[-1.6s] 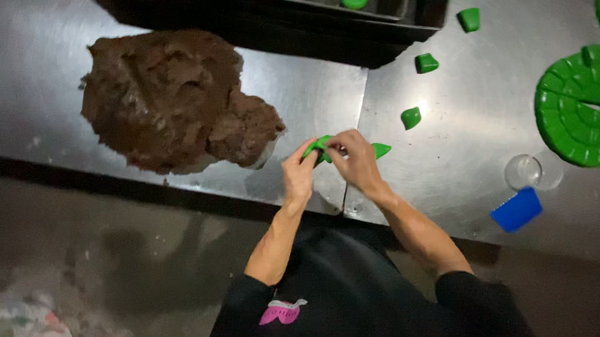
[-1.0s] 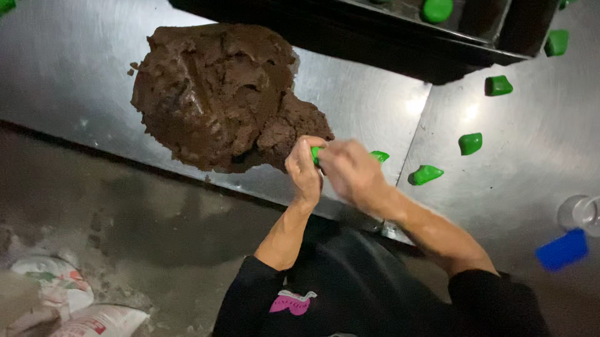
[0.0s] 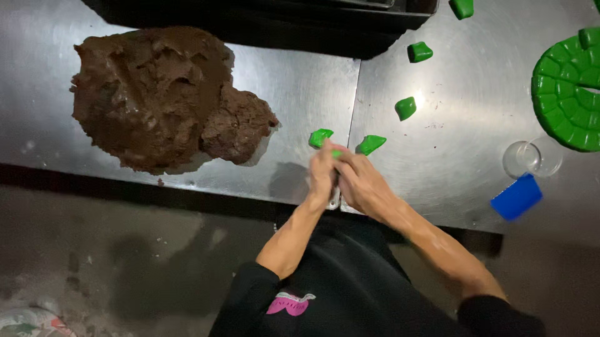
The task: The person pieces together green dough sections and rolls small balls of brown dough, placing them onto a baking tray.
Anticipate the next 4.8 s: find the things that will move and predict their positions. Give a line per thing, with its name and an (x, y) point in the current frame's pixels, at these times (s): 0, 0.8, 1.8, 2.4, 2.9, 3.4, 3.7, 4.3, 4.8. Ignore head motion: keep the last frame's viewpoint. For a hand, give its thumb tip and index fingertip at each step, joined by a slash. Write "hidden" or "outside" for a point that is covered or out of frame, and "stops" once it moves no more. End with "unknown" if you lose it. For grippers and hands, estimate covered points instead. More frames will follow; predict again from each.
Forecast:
green dough piece: (336, 154) hidden (267, 57) (330, 153) outside outside stops
green dough piece: (321, 138) (326, 155) (223, 172) (297, 178) (276, 180) (331, 132) (332, 153) (214, 157) (262, 136)
left hand: (325, 141)/(346, 151) (331, 150)/(328, 141) (215, 169)/(216, 164) (297, 172)/(297, 167) (272, 172)/(272, 168) (323, 123)/(325, 129) (313, 139)/(317, 147) (210, 155)/(205, 146) (252, 132)/(259, 128)
right hand: (344, 178)/(338, 166) (359, 160)/(369, 138) (262, 58)/(259, 39) (335, 154)/(332, 149) outside (336, 140)/(334, 130) (346, 122)/(340, 141) (258, 101)/(258, 97) (274, 125)/(270, 115)

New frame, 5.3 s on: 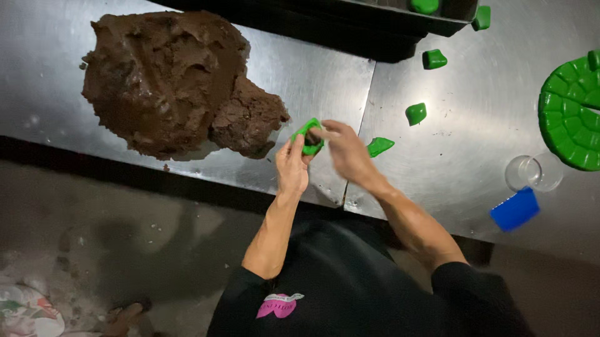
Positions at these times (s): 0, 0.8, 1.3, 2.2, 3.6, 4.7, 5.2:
green dough piece: (309, 138) (272, 122) (328, 143) (381, 182) (388, 20) outside outside
green dough piece: (379, 146) (379, 146) (379, 146) (379, 146) (286, 153) (329, 124) (224, 151)
left hand: (299, 137)/(306, 132) (256, 108)/(270, 106) (321, 130)/(336, 121) (382, 157)/(389, 165) (285, 149)/(284, 141) (305, 139)/(300, 126) (225, 153)/(217, 142)
right hand: (328, 141)/(312, 127) (275, 117)/(273, 96) (339, 149)/(335, 126) (392, 183)/(391, 173) (394, 21)/(399, 5) (336, 139)/(333, 137) (261, 98)/(260, 95)

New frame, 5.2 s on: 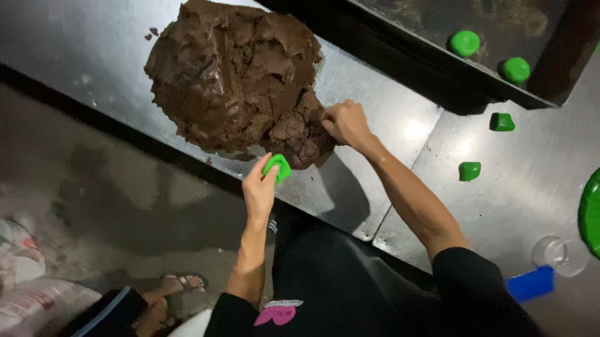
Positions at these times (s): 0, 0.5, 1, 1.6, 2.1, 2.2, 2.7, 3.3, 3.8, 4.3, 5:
green dough piece: (277, 168) (333, 162) (390, 191) (367, 186) (392, 184) (398, 197) (417, 210) (421, 227) (422, 227) (423, 227) (419, 16)
green dough piece: (470, 171) (470, 171) (470, 171) (470, 171) (470, 171) (470, 171) (470, 171) (470, 171) (470, 171) (438, 167) (346, 148)
small lump of brown dough: hidden (345, 159) (392, 190) hidden hidden hidden hidden hidden hidden hidden hidden
left hand: (277, 169)/(271, 156) (324, 158)/(331, 154) (378, 186)/(383, 177) (360, 175)/(367, 169) (375, 166)/(396, 169) (386, 172)/(399, 181) (413, 193)/(422, 204) (350, 175)/(353, 171) (428, 153)/(427, 143) (440, 162)/(436, 148) (341, 146)/(345, 142)
right hand: (326, 123)/(324, 119) (352, 163)/(348, 154) (404, 185)/(400, 174) (369, 188)/(375, 175) (396, 188)/(403, 176) (405, 197)/(407, 188) (417, 234)/(419, 221) (425, 223)/(431, 207) (400, 204)/(415, 186) (428, 229)/(433, 219) (395, 85)/(398, 75)

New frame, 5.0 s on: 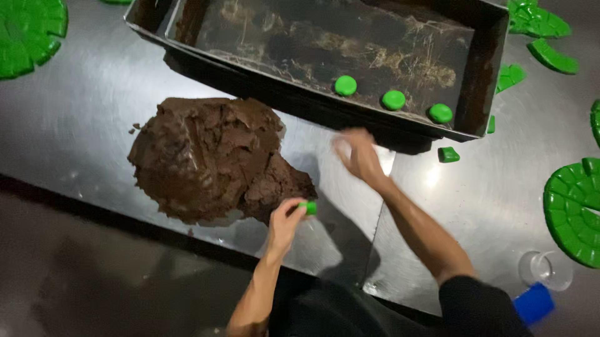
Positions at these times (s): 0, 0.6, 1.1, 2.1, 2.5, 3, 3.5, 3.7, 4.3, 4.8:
green dough piece: (308, 208) (386, 233) (254, 228) (332, 223) (345, 228) (331, 215) (343, 236) (360, 244) (399, 278) (385, 259)
left hand: (302, 207)/(306, 202) (370, 226)/(371, 225) (253, 233)/(249, 226) (329, 224)/(333, 213) (342, 232)/(347, 223) (328, 223)/(324, 201) (332, 218)/(351, 227) (357, 238)/(373, 235) (348, 259)/(351, 256) (280, 231)/(284, 225)
right hand: (337, 149)/(337, 141) (418, 221)/(413, 238) (277, 153)/(278, 149) (345, 237)/(341, 225) (368, 226)/(367, 204) (341, 227)/(337, 220) (352, 251)/(355, 246) (376, 259)/(374, 240) (405, 297)/(395, 281) (378, 255)/(385, 233)

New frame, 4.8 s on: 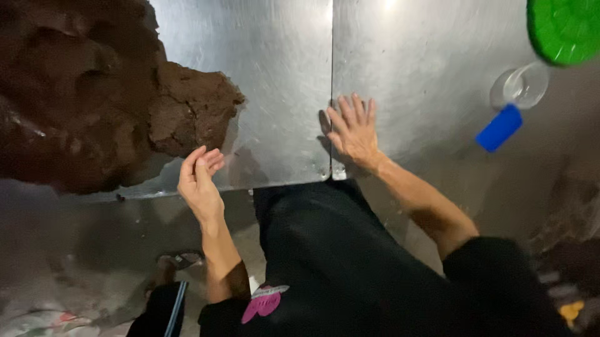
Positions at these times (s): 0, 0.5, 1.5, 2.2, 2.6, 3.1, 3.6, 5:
green dough piece: (339, 132) (320, 118) outside stops
green dough piece: outside outside outside (264, 85) (187, 156) (153, 174) (229, 130) (239, 124)
left hand: (200, 158)/(203, 148) (172, 171)/(175, 158) (235, 140)/(245, 137) (330, 125)/(327, 128) (195, 152)/(198, 143) (147, 180)/(139, 166) (219, 139)/(225, 126) (217, 116)/(241, 104)
right hand: (328, 134)/(329, 107) (319, 120)/(325, 100) outside (339, 114)/(340, 123) (216, 181)/(204, 173) (175, 82)/(153, 68) (239, 135)/(227, 122) (242, 142)/(243, 137)

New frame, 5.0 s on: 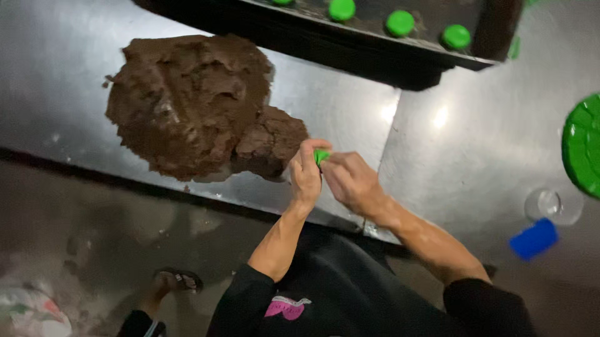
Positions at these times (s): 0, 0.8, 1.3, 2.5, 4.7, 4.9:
green dough piece: (322, 156) (395, 193) (410, 211) (405, 212) outside outside
left hand: (307, 146)/(324, 146) (380, 172)/(394, 178) (350, 199)/(351, 192) (237, 171)/(232, 160) unknown
right hand: (321, 168)/(325, 163) (397, 205)/(394, 198) (412, 221)/(402, 214) (407, 214)/(405, 201) (397, 236)/(403, 221) (494, 230)/(507, 225)

